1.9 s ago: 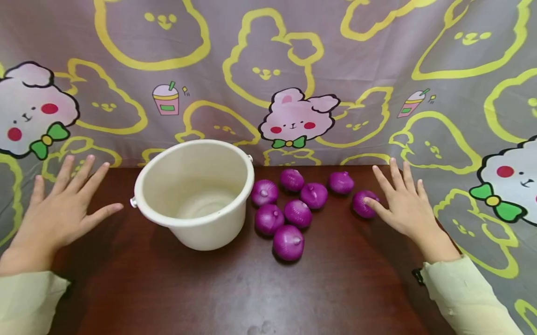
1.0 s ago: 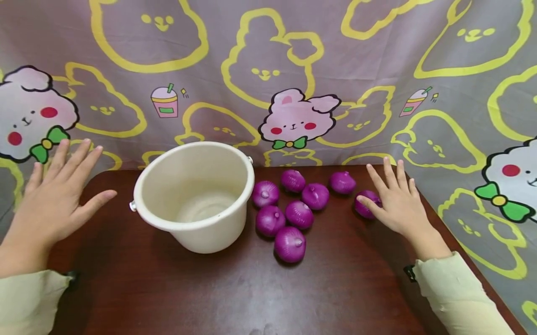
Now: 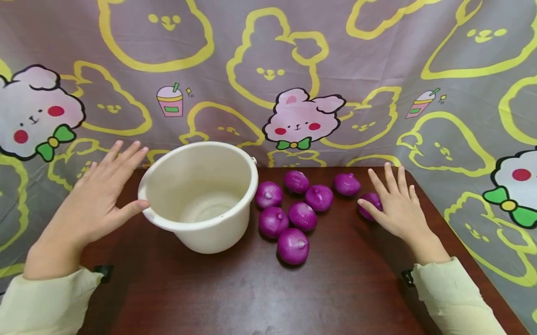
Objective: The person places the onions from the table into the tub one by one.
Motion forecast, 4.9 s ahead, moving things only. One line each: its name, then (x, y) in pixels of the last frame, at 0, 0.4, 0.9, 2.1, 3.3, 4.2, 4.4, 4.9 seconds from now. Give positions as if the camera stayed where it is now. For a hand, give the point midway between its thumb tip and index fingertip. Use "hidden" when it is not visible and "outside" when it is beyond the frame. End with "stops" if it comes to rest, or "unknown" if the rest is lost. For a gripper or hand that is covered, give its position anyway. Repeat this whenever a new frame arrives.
left hand: (148, 176) (155, 179) (163, 179) (169, 188) (165, 191) stops

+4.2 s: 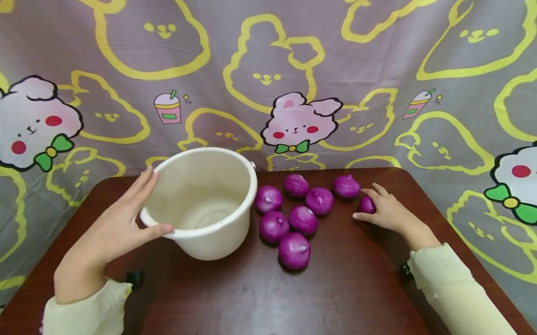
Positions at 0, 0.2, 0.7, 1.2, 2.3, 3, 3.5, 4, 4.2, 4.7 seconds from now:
purple onion: (368, 207) (368, 207) (368, 207) (369, 206) (373, 202) (376, 202) (380, 198) (382, 197) stops
right hand: (357, 203) (357, 204) (359, 207) (360, 208) (363, 204) (366, 202) (369, 198) (372, 196) (374, 195) (375, 192)

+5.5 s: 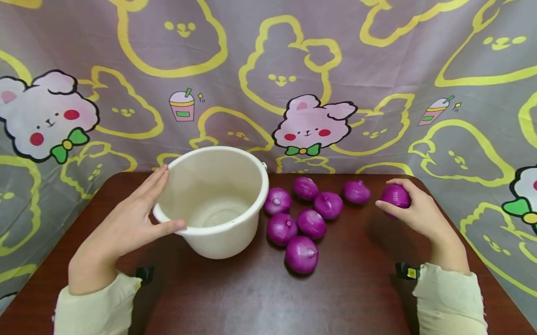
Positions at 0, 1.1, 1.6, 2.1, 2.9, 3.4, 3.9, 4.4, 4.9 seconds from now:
purple onion: (395, 198) (394, 192) (393, 191) (384, 193) (368, 196) (359, 199) (353, 203) (352, 205) (346, 206)
right hand: (384, 193) (383, 187) (380, 186) (370, 189) (353, 194) (345, 199) (339, 204) (337, 206) (331, 207)

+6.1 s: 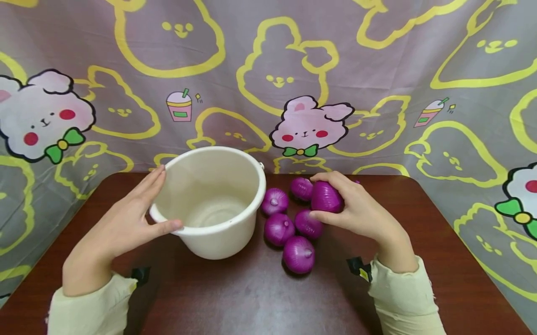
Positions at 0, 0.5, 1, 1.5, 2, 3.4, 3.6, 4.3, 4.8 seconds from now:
purple onion: (326, 198) (318, 192) (309, 189) (299, 186) (277, 184) (242, 185) (240, 184) (234, 216) (234, 216)
right hand: (311, 200) (301, 194) (293, 191) (280, 188) (258, 186) (223, 188) (221, 189) (223, 191) (229, 188)

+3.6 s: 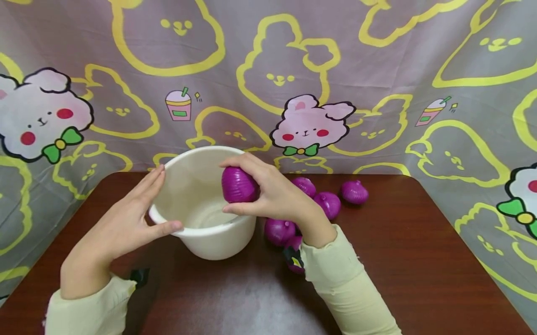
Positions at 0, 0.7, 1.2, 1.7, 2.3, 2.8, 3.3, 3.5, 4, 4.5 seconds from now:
purple onion: (240, 184) (233, 219) stops
right hand: (221, 189) (223, 191) (229, 188) (239, 189) (259, 191) (265, 193) (279, 184) (287, 179) (296, 173) (309, 166)

